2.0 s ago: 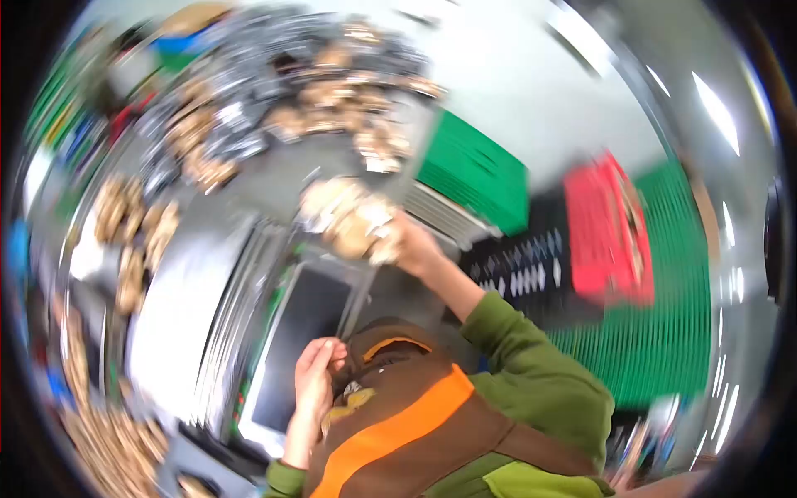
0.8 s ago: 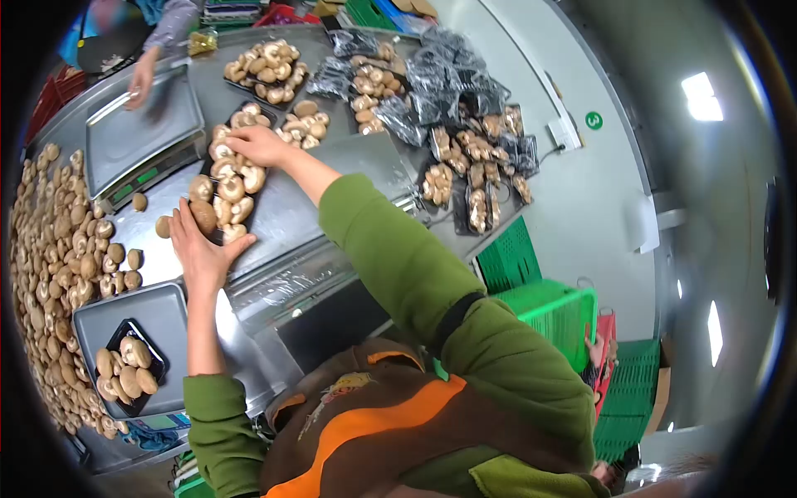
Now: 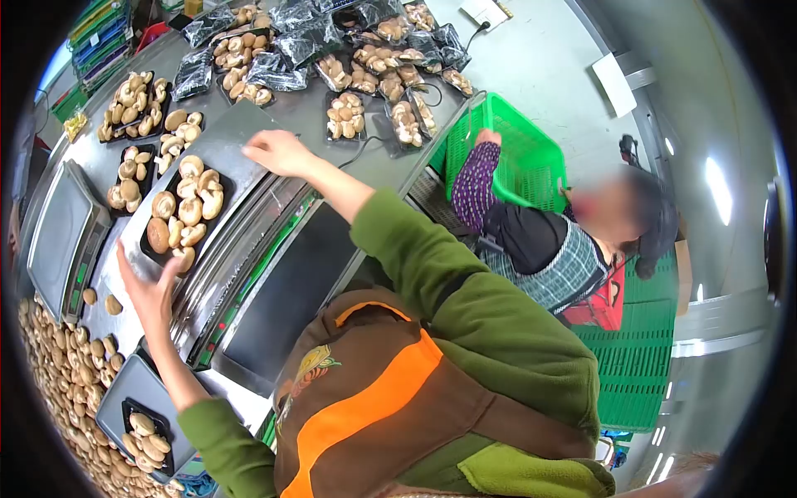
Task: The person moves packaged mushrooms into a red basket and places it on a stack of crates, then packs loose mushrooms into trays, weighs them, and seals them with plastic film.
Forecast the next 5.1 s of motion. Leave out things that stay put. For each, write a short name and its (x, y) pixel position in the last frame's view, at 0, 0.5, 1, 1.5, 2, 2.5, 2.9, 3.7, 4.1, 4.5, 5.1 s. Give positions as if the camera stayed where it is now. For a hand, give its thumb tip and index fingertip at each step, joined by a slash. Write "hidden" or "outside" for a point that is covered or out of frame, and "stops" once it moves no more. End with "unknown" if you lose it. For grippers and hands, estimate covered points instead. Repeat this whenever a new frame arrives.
black tray of mushrooms: (184, 212) (184, 212) (184, 212) (191, 216) (188, 214) (268, 279) (325, 289) (359, 325) (366, 128) (332, 94) (332, 94)
black tray of mushrooms: (147, 439) (147, 439) (147, 439) (147, 439) (147, 439) (147, 439) (147, 439) (147, 439) (147, 439) (147, 439) (141, 423)
clear plastic film: (237, 259) (232, 256) (132, 196) (194, 216) (192, 226) (265, 280) (242, 242) stops
left hand: (172, 259)/(119, 240) (180, 312)/(190, 327) (88, 241)/(88, 221) (168, 237)/(141, 225) (141, 264)/(154, 269) (215, 319)/(226, 328) (267, 295)/(264, 307) (377, 276)/(383, 283) (317, 286)/(320, 277) (141, 455)/(135, 453) (126, 450)/(124, 444)
right hand: (245, 153)/(251, 150) (268, 185)/(277, 194) (171, 86)/(154, 110) (193, 151)/(206, 164) (220, 139)/(219, 152) (316, 218)/(320, 231) (380, 242)/(382, 250) (429, 290)/(409, 271) (422, 137)/(381, 147) (146, 380)/(146, 384) (153, 403)/(147, 394)

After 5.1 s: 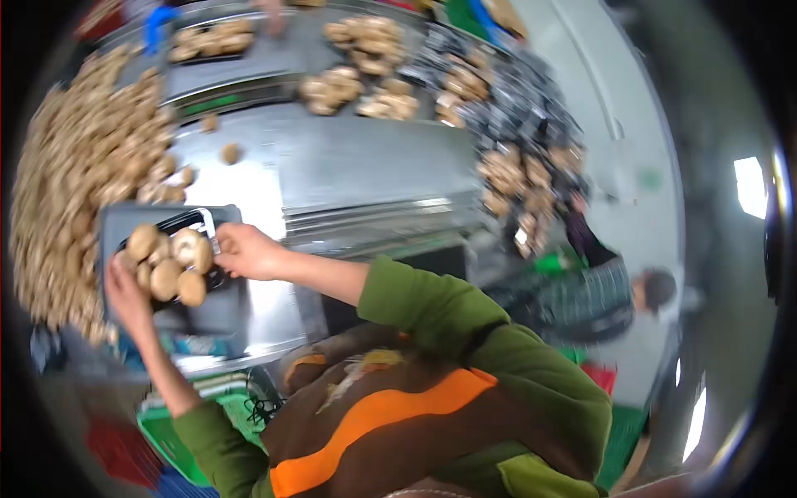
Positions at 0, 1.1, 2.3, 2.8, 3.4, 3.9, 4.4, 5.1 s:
black tray of mushrooms: (169, 260) (400, 165) (396, 171) (375, 159) (404, 258) (394, 288) (400, 354) (534, 194)
clear plastic film: (367, 224) (366, 225) (390, 176) (380, 169) (439, 257) (465, 233) stops
left hand: (116, 262)/(115, 255) (351, 218)/(334, 228) (411, 197)/(400, 138) (326, 161)/(318, 164) (384, 254)/(372, 271) (414, 267)/(412, 266) (499, 337)/(499, 335) (461, 286)/(456, 269)
right hand: (218, 259)/(216, 247) (447, 206)/(454, 212) (427, 132)/(421, 140) (452, 156)/(444, 157) (483, 259)/(477, 266) (449, 293)/(446, 294) (458, 329)/(449, 322) (543, 239)/(521, 228)

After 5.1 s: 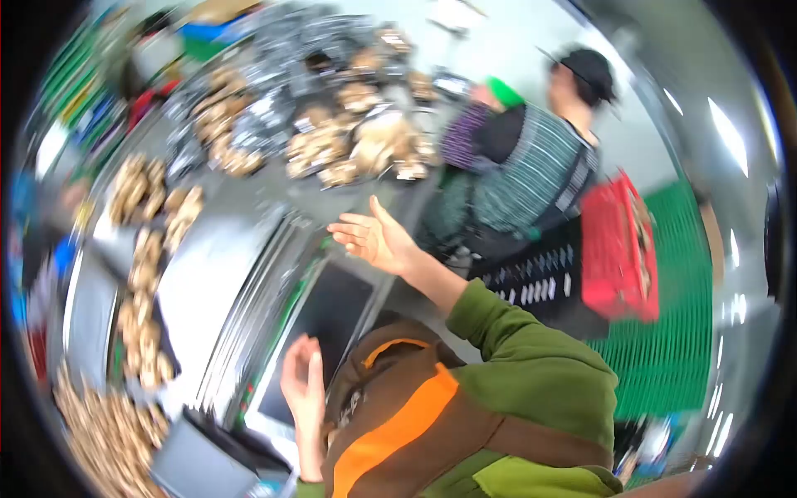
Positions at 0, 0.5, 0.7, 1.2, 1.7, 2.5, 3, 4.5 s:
black tray of mushrooms: (144, 339) (143, 343) (156, 322) (203, 287) (203, 287) (220, 282) (216, 280) (382, 410)
clear plastic film: (280, 302) (280, 302) (280, 302) (280, 302) (245, 338) (209, 288) (213, 291) (252, 308)
left hand: (317, 355)/(305, 338) (163, 352)/(119, 370) (177, 337)/(130, 339) (189, 357)/(151, 356) (210, 386)/(222, 404) (178, 315)/(163, 306) (170, 339)/(185, 342) (378, 399)/(386, 390)
right hand: (371, 199)/(341, 212) (127, 345)/(109, 317) (148, 327)/(130, 298) (238, 232)/(242, 206) (277, 262)/(294, 268) (189, 227)/(204, 231) (218, 227)/(226, 237) (377, 383)/(373, 392)

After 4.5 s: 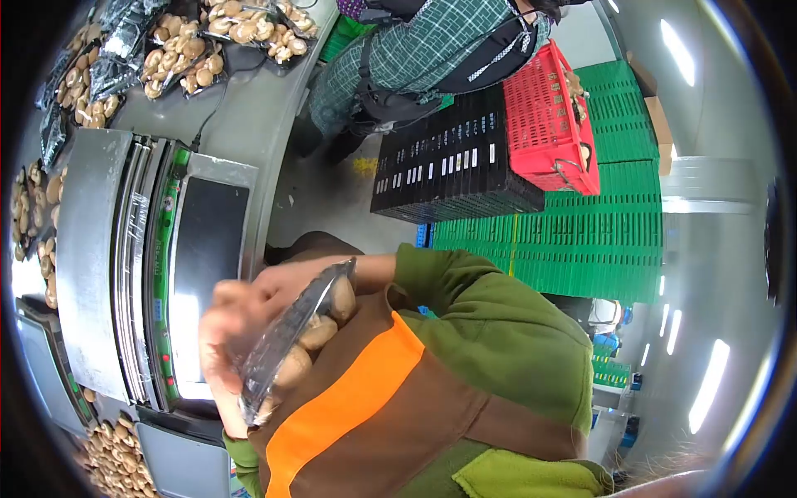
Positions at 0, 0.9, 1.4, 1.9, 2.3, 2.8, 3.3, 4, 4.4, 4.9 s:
black tray of mushrooms: (296, 339) (167, 21) stops
black tray of mushrooms: (62, 205) (62, 205) (63, 204) (50, 203) (43, 241) (74, 275) (74, 275) (78, 277) (80, 284) (104, 296)
clear plastic film: (137, 261) (137, 261) (137, 261) (137, 261) (137, 261) (121, 286) (104, 299) (79, 269) (88, 282) (106, 294)
left hand: (235, 366)/(246, 347) (110, 274)/(113, 255) (53, 243)/(66, 257) (49, 245)/(47, 244) (36, 295)/(34, 291) (120, 392)/(128, 398) (97, 399)/(106, 407) (86, 323)/(48, 319) (81, 345)/(59, 340) (92, 373)/(103, 364)
right hand: (258, 324)/(260, 333) (146, 72)/(136, 94) (47, 175)/(58, 165) (31, 174)/(50, 158) (34, 210)/(48, 187) (105, 188)/(111, 170) (85, 192)/(101, 181) (46, 214)/(61, 219) (62, 224)/(80, 229) (91, 202)/(105, 208)

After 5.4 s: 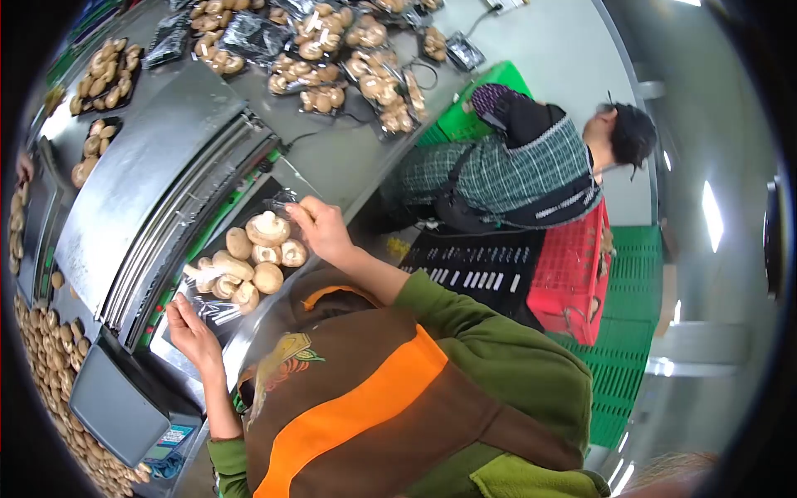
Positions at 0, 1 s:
black tray of mushrooms: (247, 261) (328, 322)
clear plastic film: (247, 261) (230, 196)
left hand: (177, 297)/(189, 313) (285, 339)/(299, 329)
right hand: (292, 208)/(300, 219) (405, 242)/(367, 243)

